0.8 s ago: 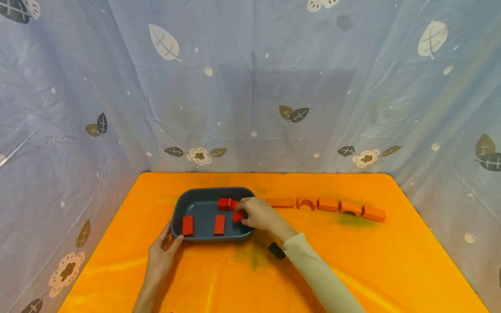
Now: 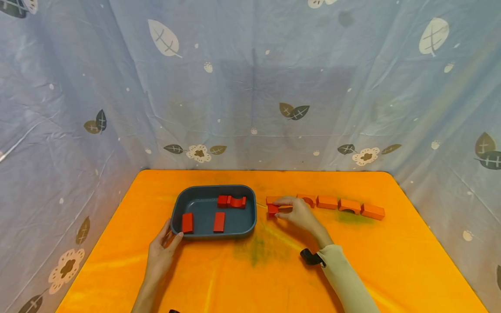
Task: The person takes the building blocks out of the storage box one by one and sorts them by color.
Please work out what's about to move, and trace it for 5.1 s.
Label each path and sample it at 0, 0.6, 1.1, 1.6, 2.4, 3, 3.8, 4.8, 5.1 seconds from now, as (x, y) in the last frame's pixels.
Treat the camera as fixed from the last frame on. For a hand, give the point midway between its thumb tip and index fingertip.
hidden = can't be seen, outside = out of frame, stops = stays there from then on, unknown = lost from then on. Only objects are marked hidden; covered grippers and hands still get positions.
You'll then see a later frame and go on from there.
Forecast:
red arch block: (237, 202) (237, 202) (237, 202) (234, 202) (234, 202) (260, 198) (295, 210) (293, 215) (293, 215)
right hand: (274, 211) (277, 212) (248, 200) (242, 206) (237, 202) (266, 197) (302, 211) (294, 202) (262, 204)

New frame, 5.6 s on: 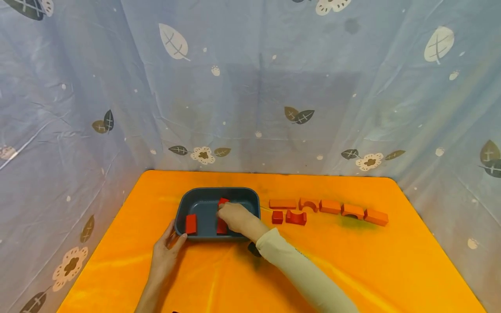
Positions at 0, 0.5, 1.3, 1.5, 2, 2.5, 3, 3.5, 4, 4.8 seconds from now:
flat red rectangular block: (222, 226) (225, 226) (230, 219) (235, 216) (279, 206) (324, 212) (320, 221) stops
right hand: (224, 222) (230, 222) (235, 217) (241, 214) (287, 207) (331, 216) (328, 223) (329, 220) (294, 209) (224, 208)

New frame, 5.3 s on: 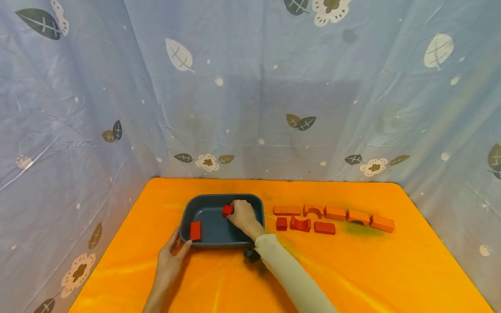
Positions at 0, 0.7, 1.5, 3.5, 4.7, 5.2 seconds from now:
small red cube block: (228, 210) (238, 211) (302, 218) (346, 229) stops
right hand: (230, 215) (238, 210) (305, 217) (329, 209) (205, 224) (203, 230)

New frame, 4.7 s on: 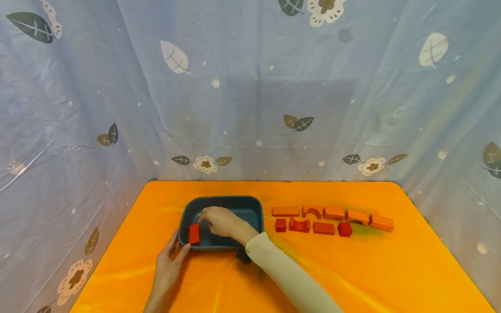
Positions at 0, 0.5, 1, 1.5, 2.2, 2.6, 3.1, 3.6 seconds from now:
thick red rectangular block: (194, 234) (194, 235) (200, 235) (207, 232) (227, 222) (251, 216) (296, 218) (355, 220)
right hand: (203, 226) (201, 232) (206, 234) (210, 233) (230, 220) (258, 214) (304, 215) (364, 220)

